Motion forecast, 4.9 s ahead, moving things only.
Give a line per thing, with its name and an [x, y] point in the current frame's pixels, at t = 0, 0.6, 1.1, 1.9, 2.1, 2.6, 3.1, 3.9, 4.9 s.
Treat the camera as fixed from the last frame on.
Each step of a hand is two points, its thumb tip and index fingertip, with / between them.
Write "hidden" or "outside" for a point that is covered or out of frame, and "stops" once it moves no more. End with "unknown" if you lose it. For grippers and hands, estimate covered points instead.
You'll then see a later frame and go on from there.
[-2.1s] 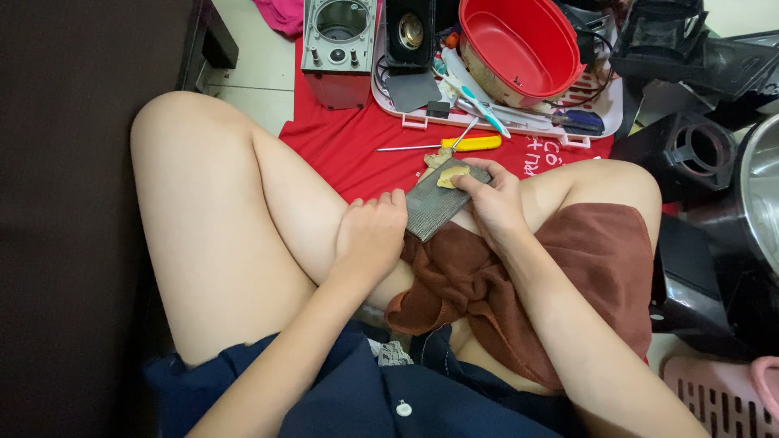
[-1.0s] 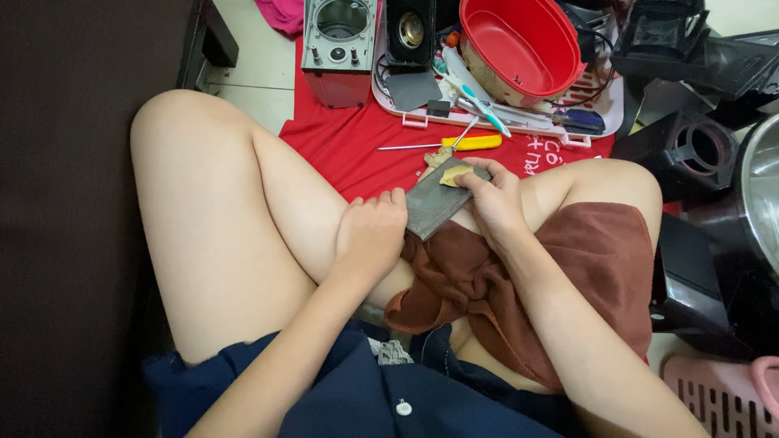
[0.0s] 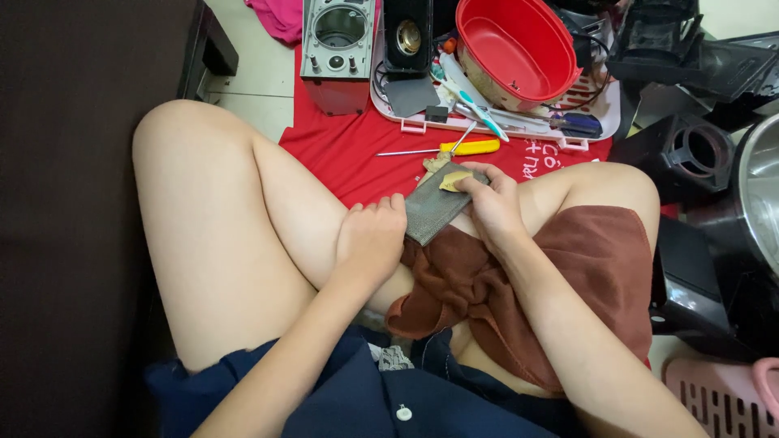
gray metal mesh speaker grille: [437, 203] [435, 202] [435, 202] [436, 201] [437, 203] [436, 203] [437, 204] [444, 187] [446, 195]
left hand: [388, 223]/[393, 210] [385, 220]/[392, 209] [386, 219]/[393, 209] [386, 222]/[392, 208] [385, 221]/[392, 208] [385, 221]/[392, 210] [387, 222]/[394, 210] [382, 218]/[397, 201] [252, 143]/[251, 141]

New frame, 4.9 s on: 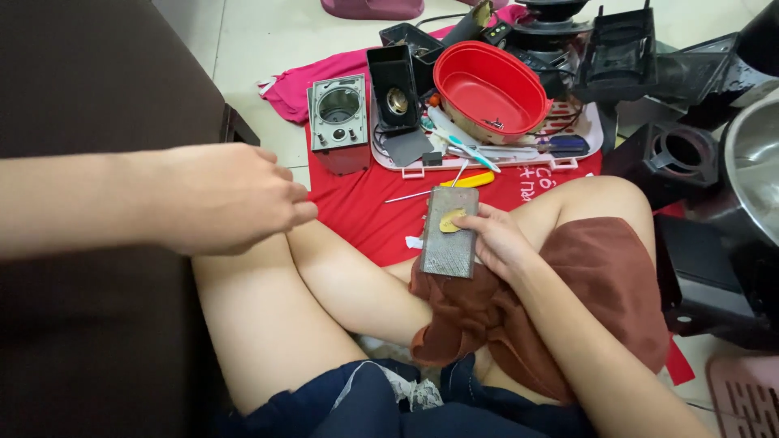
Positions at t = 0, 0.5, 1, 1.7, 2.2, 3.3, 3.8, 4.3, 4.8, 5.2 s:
gray metal mesh speaker grille: [450, 231] [450, 231] [447, 232] [365, 234] [363, 232] [366, 237] stops
small folded yellow sandpaper: [452, 220] [453, 222] [449, 223] [355, 236] [384, 246] [393, 257] [394, 257] [388, 254] [398, 263] [366, 247]
left hand: [273, 219]/[272, 217] [287, 243]/[278, 228] [297, 203]/[287, 189] [334, 223]/[315, 218] [330, 230]/[313, 230] [326, 228]/[311, 230] [322, 237]/[307, 233] [321, 237]/[314, 235] [326, 238]/[309, 239] [334, 224]/[317, 228]
right hand: [454, 218]/[456, 207] [453, 219]/[457, 206] [450, 221]/[454, 207] [351, 229]/[345, 211] [386, 247]/[382, 231] [395, 257]/[397, 244] [391, 261]/[391, 252] [396, 253]/[399, 250] [399, 264]/[401, 255] [372, 245]/[398, 250]

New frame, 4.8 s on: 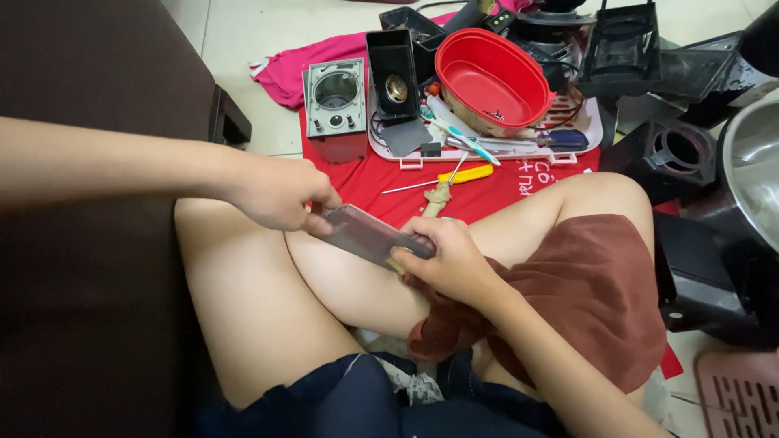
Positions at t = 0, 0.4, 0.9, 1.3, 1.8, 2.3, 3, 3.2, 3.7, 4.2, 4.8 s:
gray metal mesh speaker grille: [371, 238] [369, 234] [380, 219] [383, 215] [385, 219] [386, 209] [380, 207] [385, 208] [355, 212] [329, 214] [342, 208]
small folded yellow sandpaper: [398, 259] [365, 242] [382, 242] [394, 238] [380, 224] [405, 235] [383, 232] [386, 234] [357, 228] [333, 227] [351, 226]
left hand: [325, 232]/[308, 233] [333, 218]/[315, 222] [341, 205]/[322, 220] [345, 203]/[329, 217] [346, 207]/[328, 217] [330, 197]/[336, 194] [287, 186]/[287, 179] [290, 191]/[287, 186] [309, 206]/[307, 192] [313, 205]/[313, 204] [294, 188]/[324, 153]
right hand: [399, 260]/[401, 250] [372, 240]/[398, 246] [393, 237]/[416, 235] [399, 232]/[417, 223] [394, 223]/[420, 228] [408, 229]/[414, 224] [395, 232]/[402, 230] [399, 233]/[407, 231] [370, 226]/[367, 220] [338, 226]/[356, 213] [351, 227]/[343, 205]

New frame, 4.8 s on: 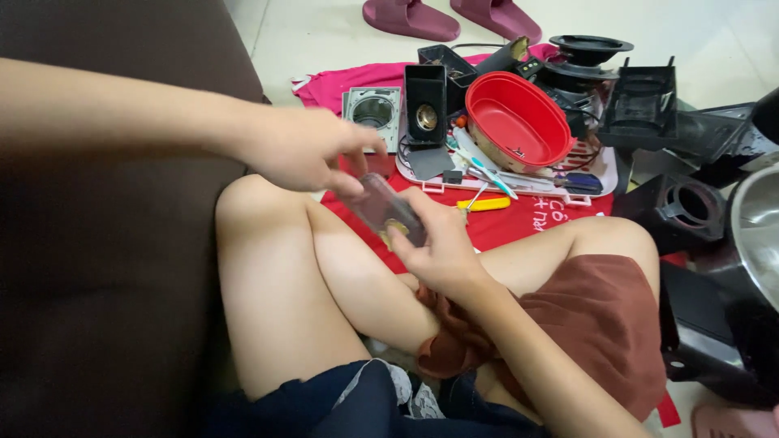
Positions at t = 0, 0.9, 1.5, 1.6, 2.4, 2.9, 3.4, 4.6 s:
gray metal mesh speaker grille: [386, 213] [423, 200] [398, 209] [385, 223] [385, 212] [388, 213] [389, 207] [389, 204]
small folded yellow sandpaper: [392, 231] [424, 221] [402, 235] [387, 248] [386, 229] [391, 225] [388, 218] [384, 226]
left hand: [350, 188]/[377, 159] [292, 202]/[294, 190] [345, 206]/[337, 171] [352, 212]/[339, 180] [368, 216]/[341, 211] [371, 214]/[344, 209] [372, 210]/[344, 201] [319, 163]/[315, 161]
right hand: [392, 232]/[388, 210] [421, 213]/[424, 201] [402, 235]/[401, 212] [388, 244]/[380, 222] [384, 225]/[399, 203] [388, 224]/[409, 199] [387, 217]/[404, 193] [393, 225]/[394, 228]

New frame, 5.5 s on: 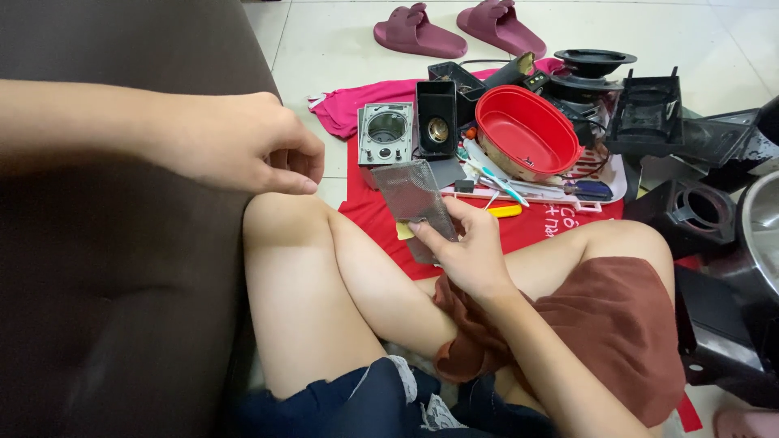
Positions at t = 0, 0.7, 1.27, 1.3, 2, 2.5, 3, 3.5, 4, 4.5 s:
gray metal mesh speaker grille: [415, 209] [400, 211] [419, 209] [421, 211] [408, 192] [402, 207] [402, 226] [402, 235] stops
small folded yellow sandpaper: [407, 229] [387, 231] [427, 242] [428, 244] [427, 221] [425, 224] [414, 231] [411, 230] [393, 242] [396, 247]
left hand: [309, 183]/[297, 189] [368, 211]/[357, 195] [380, 199]/[369, 197] [383, 200]/[366, 196] [394, 179]/[398, 190] [375, 187]/[389, 163] [382, 194]/[400, 178] [384, 200]/[404, 185] stops
right hand: [412, 230]/[413, 223] [393, 230]/[394, 219] [417, 239]/[425, 219] [419, 240]/[426, 220] [446, 212]/[423, 192] [425, 226]/[423, 218] [410, 229]/[425, 246] [414, 231]/[423, 224] [399, 244]/[403, 236] [402, 248]/[406, 242]

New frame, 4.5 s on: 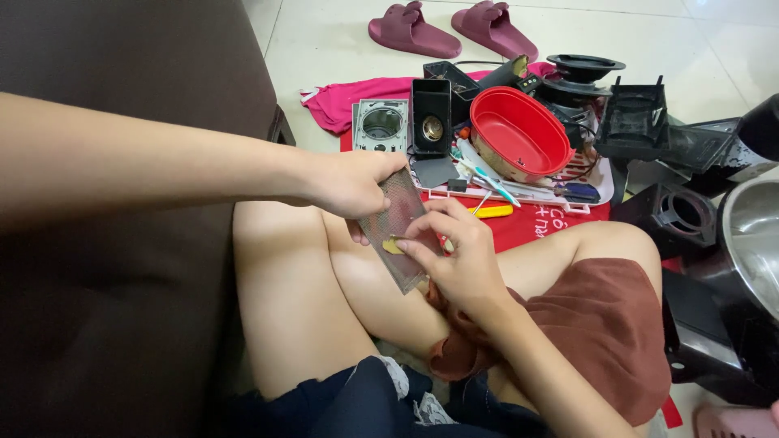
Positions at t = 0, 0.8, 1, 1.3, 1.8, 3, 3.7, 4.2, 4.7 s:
gray metal mesh speaker grille: [398, 230] [399, 236] [400, 237] [399, 237] [401, 238] [418, 227] [414, 227] [412, 222] [401, 229]
small folded yellow sandpaper: [394, 245] [397, 256] [399, 241] [399, 237] [396, 252] [412, 232] [405, 231] [401, 225] [394, 230]
left hand: [385, 197]/[406, 183] [385, 197]/[401, 195] [384, 197]/[399, 195] [386, 196]/[399, 197] [389, 197]/[399, 199] [380, 198]/[382, 207] [343, 201]/[341, 199] [362, 197]/[351, 210] [361, 186]/[353, 211]
right hand: [400, 245]/[405, 240] [405, 258]/[409, 251] [409, 245]/[411, 235] [406, 241]/[411, 232] [402, 259]/[406, 247] [416, 239]/[420, 227] [411, 237]/[415, 224] [409, 230]/[414, 222] [405, 232]/[405, 223]

